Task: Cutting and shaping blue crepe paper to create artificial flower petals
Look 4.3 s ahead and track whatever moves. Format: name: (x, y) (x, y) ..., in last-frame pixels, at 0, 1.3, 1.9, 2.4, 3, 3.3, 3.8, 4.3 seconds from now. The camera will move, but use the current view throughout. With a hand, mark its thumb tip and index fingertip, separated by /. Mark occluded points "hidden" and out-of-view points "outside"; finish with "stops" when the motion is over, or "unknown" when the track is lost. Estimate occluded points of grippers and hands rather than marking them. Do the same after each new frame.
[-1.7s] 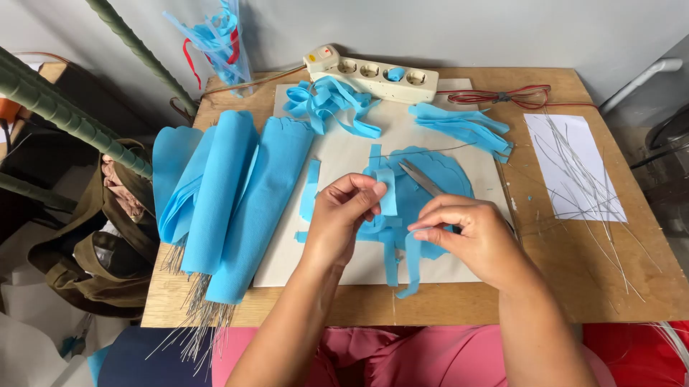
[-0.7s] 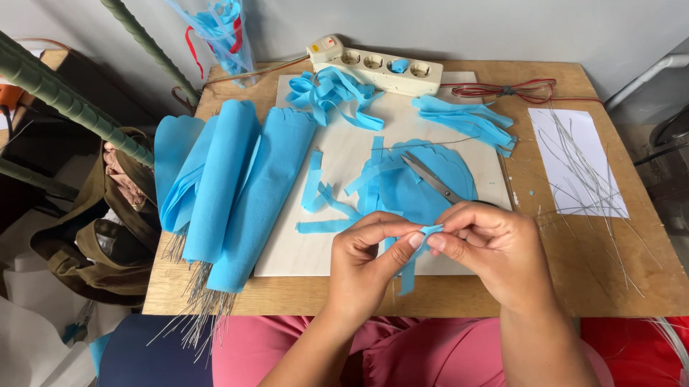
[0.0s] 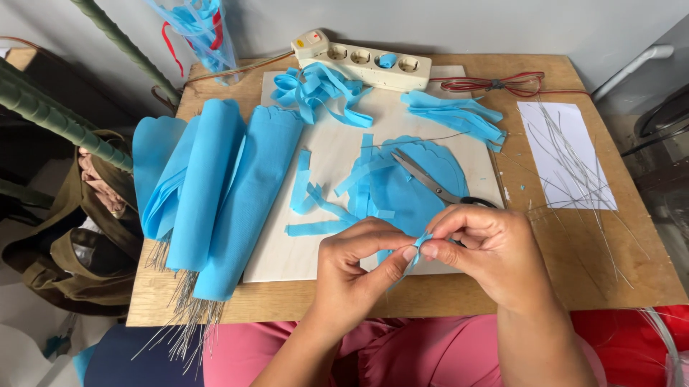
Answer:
bunch of blue paper strips: (416, 247) (297, 252) (288, 235) (260, 237) (274, 241) (290, 243) (315, 242) (381, 251)
blue paper strip: (334, 209) (334, 209) (334, 209) (338, 211) (391, 206) (402, 209) (404, 204) (391, 337)
left hand: (414, 250)/(422, 247) (280, 252)/(282, 245) (289, 221)/(285, 222) (240, 214)/(244, 218) (258, 218)/(261, 221) (280, 219)/(280, 223) (314, 222)/(310, 223) (385, 248)/(381, 254)
right hand: (423, 248)/(433, 245) (445, 296)/(456, 306) (394, 214)/(387, 207) (367, 234)/(362, 218) (421, 203)/(416, 195) (440, 197)/(437, 193) (466, 217)/(453, 203) (424, 331)/(413, 332)

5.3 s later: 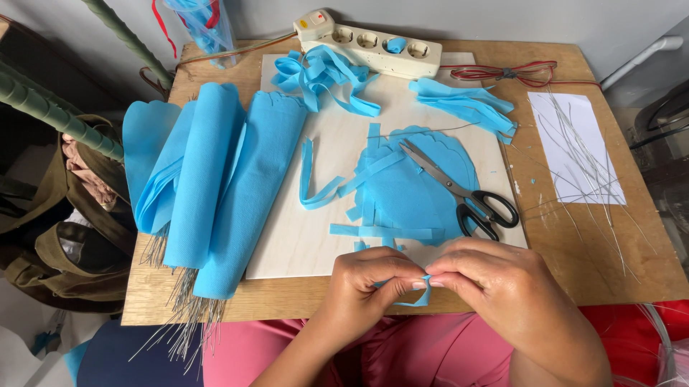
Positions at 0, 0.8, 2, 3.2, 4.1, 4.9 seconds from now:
bunch of blue paper strips: (420, 288) (415, 268) (260, 264) (349, 250) (370, 247) (384, 252)
blue paper strip: (384, 232) (384, 232) (385, 231) (383, 232) (380, 266) hidden
left hand: (420, 278)/(426, 275) (418, 267)/(415, 265) (251, 215)/(252, 221) (345, 222)/(342, 221) (364, 235)/(366, 233) (373, 238)/(379, 242)
right hand: (433, 272)/(432, 272) (426, 281)/(429, 246) (445, 225)/(456, 241) (389, 243)/(395, 233) (372, 243)/(377, 238) (380, 241)/(393, 230)

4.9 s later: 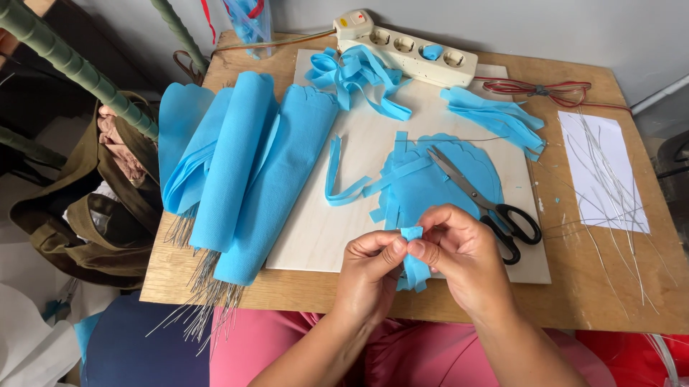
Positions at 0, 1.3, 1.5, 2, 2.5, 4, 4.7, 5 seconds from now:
bunch of blue paper strips: (413, 256) (289, 226) (310, 226) (367, 222) (383, 227) (417, 269) (418, 275) (419, 277)
blue paper strip: (396, 180) (396, 180) (396, 180) (396, 191) (409, 221) (426, 312) hidden hidden
left hand: (404, 240)/(410, 245) (273, 204)/(281, 202) (301, 202)/(306, 197) (371, 211)/(370, 204) (383, 219)/(389, 222) (423, 252)/(428, 246) (427, 259)/(433, 255) (425, 256)/(433, 252)
right hand: (411, 244)/(424, 235) (412, 217)/(404, 210) (393, 234)/(393, 218) (399, 221)/(398, 219) (417, 230)/(418, 228) (431, 259)/(439, 254) (435, 258)/(438, 243) (434, 256)/(441, 251)

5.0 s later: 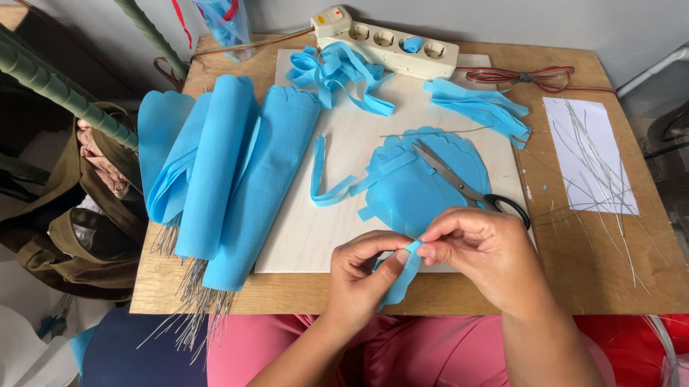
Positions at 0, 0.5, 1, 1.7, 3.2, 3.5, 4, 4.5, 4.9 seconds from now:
bunch of blue paper strips: (404, 273) (406, 254) (400, 264) (393, 267) (405, 262) (398, 258) (389, 275) (387, 276) (381, 284)
left hand: (408, 252)/(416, 248) (412, 255)/(414, 259) (412, 265)/(421, 261) (407, 263)/(419, 270) (400, 265)/(411, 247) (406, 257)/(420, 250) (406, 248)/(418, 249) (406, 247)/(417, 238) (399, 240)/(407, 262)
right hand: (418, 251)/(425, 246) (440, 249)/(426, 225) (418, 251)/(418, 256) (418, 255)/(417, 255) (417, 264)/(417, 246) (414, 264)/(418, 240) (409, 245)/(428, 236) (427, 230)/(416, 237) (413, 241)/(418, 248)

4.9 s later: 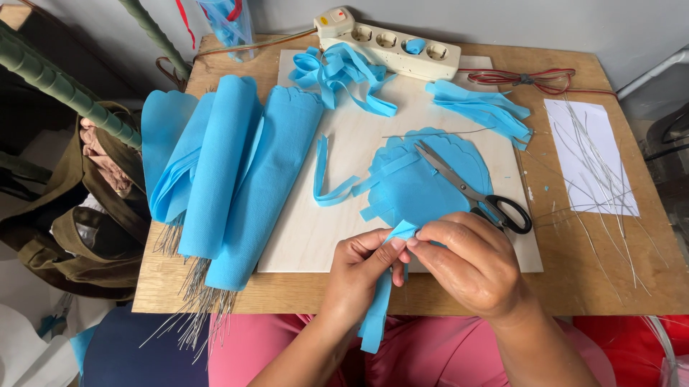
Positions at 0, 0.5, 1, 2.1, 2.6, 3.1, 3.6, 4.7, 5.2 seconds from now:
bunch of blue paper strips: (383, 282) (384, 282) (377, 277) (431, 256) (437, 254) (432, 267) (411, 270) (401, 262) (395, 257)
left hand: (401, 238)/(409, 260) (402, 240)/(411, 255) (390, 232)/(405, 256) (426, 255)/(428, 248) (436, 261)/(436, 246) (435, 263)/(442, 259) (420, 246)/(431, 255) (407, 245)/(409, 243) (390, 242)/(390, 240)
right hand: (416, 240)/(420, 246) (409, 236)/(417, 246) (405, 242)/(412, 254) (445, 254)/(435, 249) (443, 258)/(439, 239) (451, 256)/(449, 233) (451, 249)/(452, 225) (417, 243)/(422, 240) (402, 244)/(408, 240)

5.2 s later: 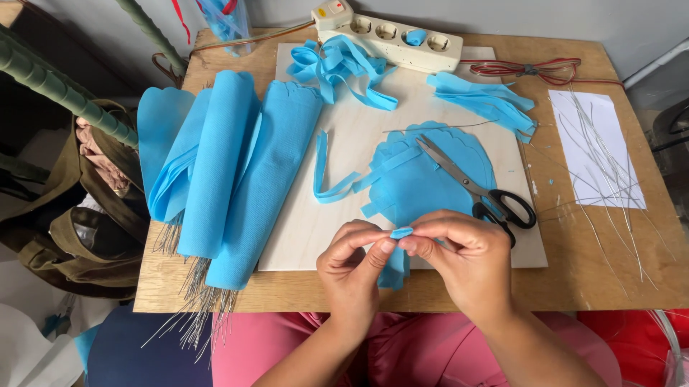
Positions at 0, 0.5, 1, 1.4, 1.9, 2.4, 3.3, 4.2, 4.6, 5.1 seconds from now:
bunch of blue paper strips: (396, 256) (400, 258) (393, 277) (398, 286) (400, 306) (414, 314) (389, 270) (360, 241) (350, 272) (352, 294)
left hand: (391, 240)/(391, 238) (395, 239)/(394, 237) (403, 245)/(402, 244) (408, 256)/(408, 257) (415, 292)/(416, 289) (426, 302)/(429, 294) (421, 267)/(417, 270) (412, 254)/(406, 245) (410, 265)/(404, 254) (366, 282)/(404, 262)
right hand: (403, 242)/(410, 238) (402, 243)/(409, 243) (411, 252)/(416, 249) (406, 264)/(416, 263) (407, 301)/(422, 291) (418, 308)/(425, 298) (427, 275)/(425, 260) (426, 244)/(417, 244) (420, 257)/(424, 241) (423, 271)/(426, 258)

